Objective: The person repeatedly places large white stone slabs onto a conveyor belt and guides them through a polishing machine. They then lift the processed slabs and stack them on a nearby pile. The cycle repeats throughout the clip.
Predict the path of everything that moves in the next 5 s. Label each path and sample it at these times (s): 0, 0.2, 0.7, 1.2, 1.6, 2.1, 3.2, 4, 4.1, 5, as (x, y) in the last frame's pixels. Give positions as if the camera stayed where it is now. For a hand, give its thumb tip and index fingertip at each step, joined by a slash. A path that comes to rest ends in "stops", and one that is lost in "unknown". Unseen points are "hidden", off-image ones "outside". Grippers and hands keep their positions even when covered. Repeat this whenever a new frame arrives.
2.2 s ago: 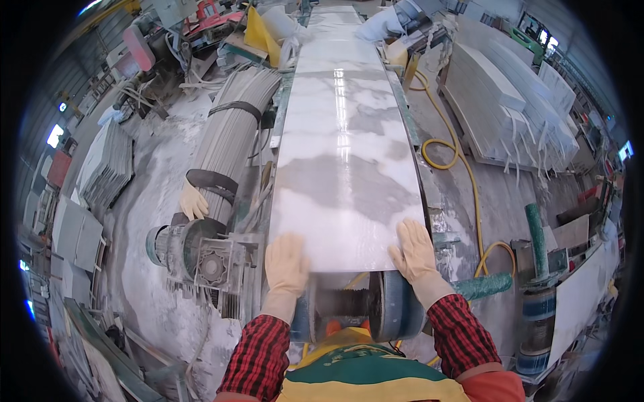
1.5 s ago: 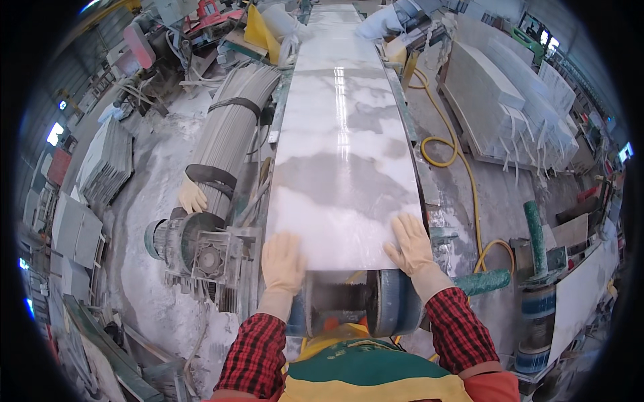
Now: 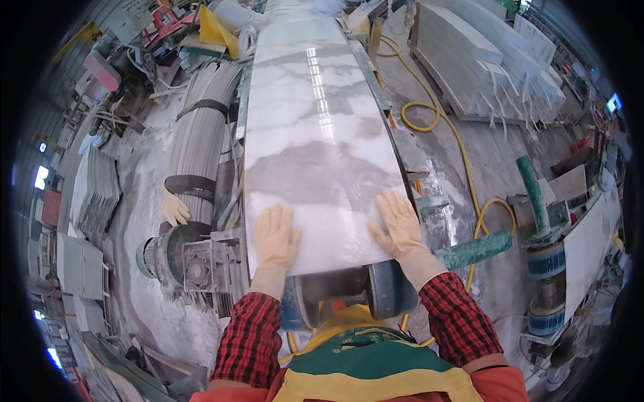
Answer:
white marble slab with large grey patch: (324, 191) (325, 193) (324, 197) (325, 200) (326, 202) (327, 205) (327, 211) (327, 216) (327, 216) (329, 222)
left hand: (297, 231)/(287, 207) (298, 232)/(285, 208) (299, 236)/(286, 213) (300, 238)/(287, 214) (300, 240)/(288, 216) (301, 244)/(288, 219) (303, 252)/(290, 226) (306, 257)/(292, 231) (306, 258)/(293, 232) (307, 264)/(293, 238)
right hand: (373, 224)/(382, 196) (372, 216)/(382, 188) (372, 217)/(381, 189) (372, 221)/(382, 193) (373, 223)/(381, 195) (374, 226)/(382, 198) (375, 234)/(384, 205) (377, 239)/(384, 212) (378, 240)/(385, 212) (376, 247)/(385, 221)

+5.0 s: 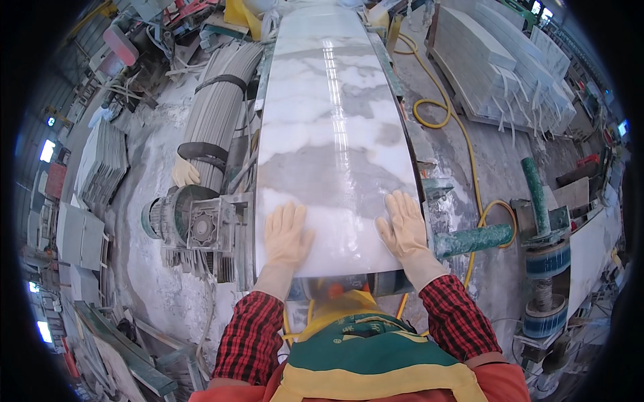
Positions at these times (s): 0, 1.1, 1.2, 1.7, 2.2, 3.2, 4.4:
white marble slab with large grey patch: (337, 192) (338, 199) (338, 199) (338, 202) (338, 201) (340, 208) (334, 215)
right hand: (381, 220)/(391, 196) (382, 228)/(391, 204) (382, 229)/(391, 204) (382, 232)/(391, 207) (382, 236)/(390, 212) (382, 259)/(387, 235) (352, 286)/(350, 286)

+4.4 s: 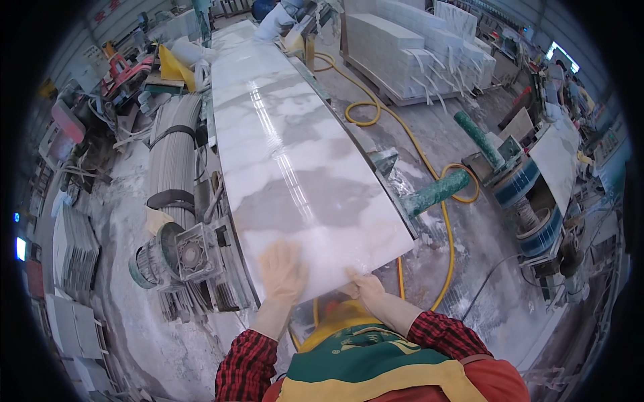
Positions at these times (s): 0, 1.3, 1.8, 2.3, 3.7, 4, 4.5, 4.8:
white marble slab with large grey patch: (307, 213) (328, 232) (333, 221) (453, 186) (523, 213) (526, 212) (532, 204) (535, 201)
left hand: (306, 266)/(295, 244) (277, 171)/(267, 181) (260, 173)/(245, 175) (353, 154)/(346, 171) (503, 172)/(491, 176) (507, 173)/(496, 178) (512, 172)/(504, 167) (514, 170)/(505, 166)
right hand: (347, 273)/(345, 276) (349, 300)/(350, 289) (356, 292)/(353, 279) (496, 238)/(493, 225) (537, 263)/(538, 248) (532, 270)/(527, 270) (534, 259)/(528, 266) (539, 253)/(534, 260)

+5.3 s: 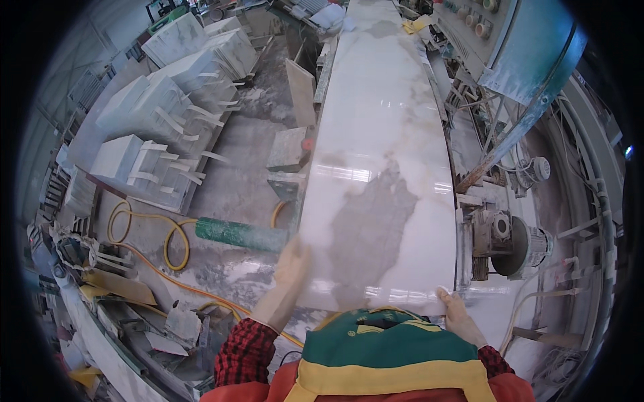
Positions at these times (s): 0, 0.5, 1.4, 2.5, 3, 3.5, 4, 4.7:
white marble slab with large grey patch: (378, 229) (385, 222) (386, 199) (394, 221) (400, 229) (388, 238) (383, 249) (345, 270)
left hand: (308, 246)/(296, 236) (333, 243)/(323, 214) (357, 224)/(358, 199) (333, 300)/(325, 280) (324, 306)/(314, 282) outside outside outside
right hand: (441, 290)/(439, 290) (437, 280)/(453, 265) (406, 201)/(421, 176) (345, 264)/(342, 241) (358, 280)/(349, 267) (357, 276)/(346, 263) (363, 264)/(353, 248) (353, 232)/(357, 221)

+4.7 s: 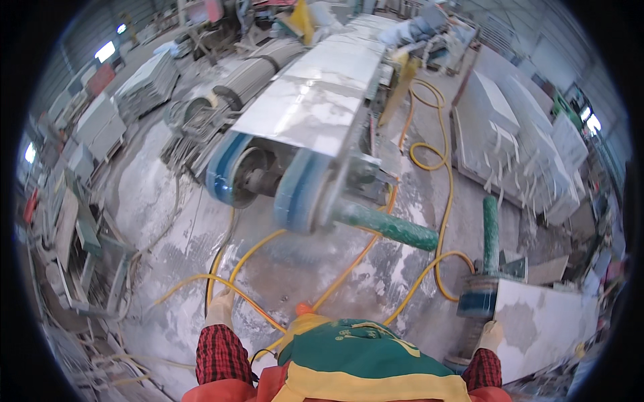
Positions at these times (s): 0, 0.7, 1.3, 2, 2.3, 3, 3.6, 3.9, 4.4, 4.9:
white marble slab with grey veins: (302, 113) (304, 113) (305, 122) (307, 122) (306, 124) (305, 127) stops
left hand: (234, 288)/(232, 289) (223, 268)/(220, 268) (234, 169)/(233, 153) (269, 141)/(274, 125) (269, 141)/(273, 125) (268, 142)/(271, 129) (266, 145)/(269, 131) stops
right hand: (489, 321)/(491, 323) (313, 153)/(323, 138) (314, 147)/(323, 134) (315, 147)/(322, 134) (323, 149)/(335, 136) (331, 139)/(340, 132) (330, 143)/(340, 133) stops

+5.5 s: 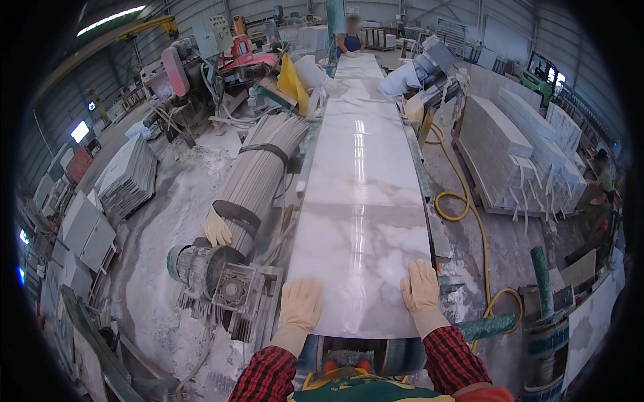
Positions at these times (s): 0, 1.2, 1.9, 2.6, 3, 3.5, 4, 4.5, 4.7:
white marble slab with grey veins: (361, 263) (360, 271) (361, 275) (360, 278) (360, 280) (360, 284) (360, 286) (361, 291) (361, 291)
right hand: (406, 281)/(412, 267) (410, 286)/(414, 272) (405, 281)/(412, 263) (404, 268)/(411, 253) (407, 268)/(412, 254) (408, 270)/(412, 256) (409, 272)/(412, 259) stops

